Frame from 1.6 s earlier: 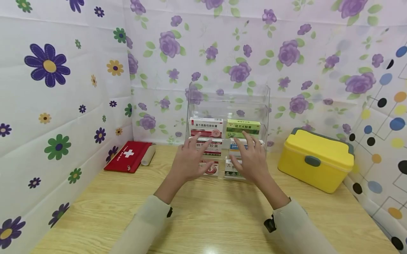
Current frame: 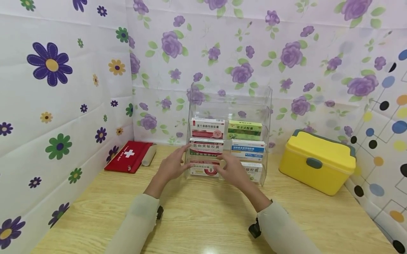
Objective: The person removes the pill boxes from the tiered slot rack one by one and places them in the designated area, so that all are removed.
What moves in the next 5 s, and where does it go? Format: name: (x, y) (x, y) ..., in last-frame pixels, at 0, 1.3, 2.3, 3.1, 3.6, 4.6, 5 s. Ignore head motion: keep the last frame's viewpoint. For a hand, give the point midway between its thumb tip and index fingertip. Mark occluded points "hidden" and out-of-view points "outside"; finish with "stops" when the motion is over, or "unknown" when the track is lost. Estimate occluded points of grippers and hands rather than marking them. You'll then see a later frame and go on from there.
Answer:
white pill box with red arcs: (205, 169) (205, 168) (205, 168) (208, 166) (212, 163) (213, 167) (212, 173)
right hand: (212, 162) (213, 165) (213, 165) (215, 160) (221, 157) (224, 160) (223, 167)

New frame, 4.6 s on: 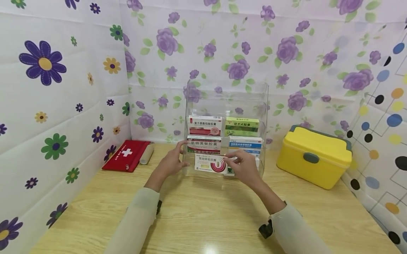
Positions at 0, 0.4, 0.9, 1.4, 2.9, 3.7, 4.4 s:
white pill box with red arcs: (211, 164) (210, 170) (208, 177) (207, 180) (201, 182) stops
right hand: (221, 157) (221, 164) (219, 170) (218, 173) (212, 174) (214, 175) (220, 172)

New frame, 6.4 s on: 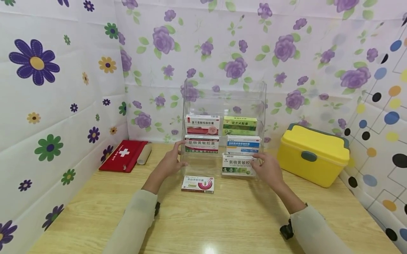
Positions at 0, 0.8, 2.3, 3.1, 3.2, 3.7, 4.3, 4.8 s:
white pill box with green band: (239, 166) (239, 166) (237, 165) (239, 161) (239, 159) (240, 157) (240, 157) (239, 162)

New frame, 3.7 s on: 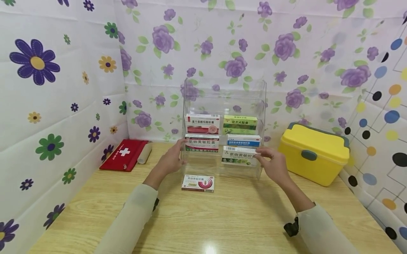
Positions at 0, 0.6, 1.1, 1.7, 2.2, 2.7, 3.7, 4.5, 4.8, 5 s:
white pill box with green band: (240, 156) (240, 156) (239, 161) (238, 170) (239, 177) (239, 181) (236, 183) (233, 183) stops
right hand: (251, 153) (253, 152) (251, 155) (249, 162) (249, 168) (248, 170) (247, 174) stops

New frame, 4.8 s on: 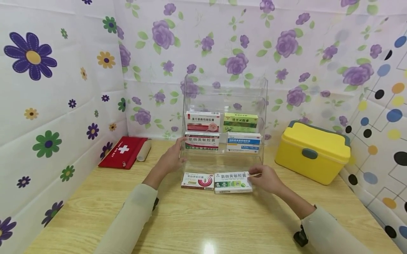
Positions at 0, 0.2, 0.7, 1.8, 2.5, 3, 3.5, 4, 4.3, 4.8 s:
right hand: (245, 174) (246, 174) (248, 170) (250, 144) (250, 138) (248, 136) (248, 137) stops

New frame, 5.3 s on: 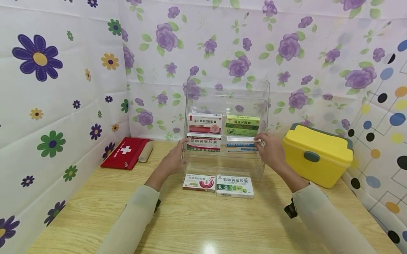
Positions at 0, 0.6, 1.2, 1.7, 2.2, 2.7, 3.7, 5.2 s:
blue and white pill box: (243, 145) (242, 142) (242, 139) (241, 137) (239, 142) (234, 151) (224, 174) (211, 197)
right hand: (251, 141) (250, 139) (252, 136) (251, 135) (250, 139) (245, 145) (235, 165) (221, 184)

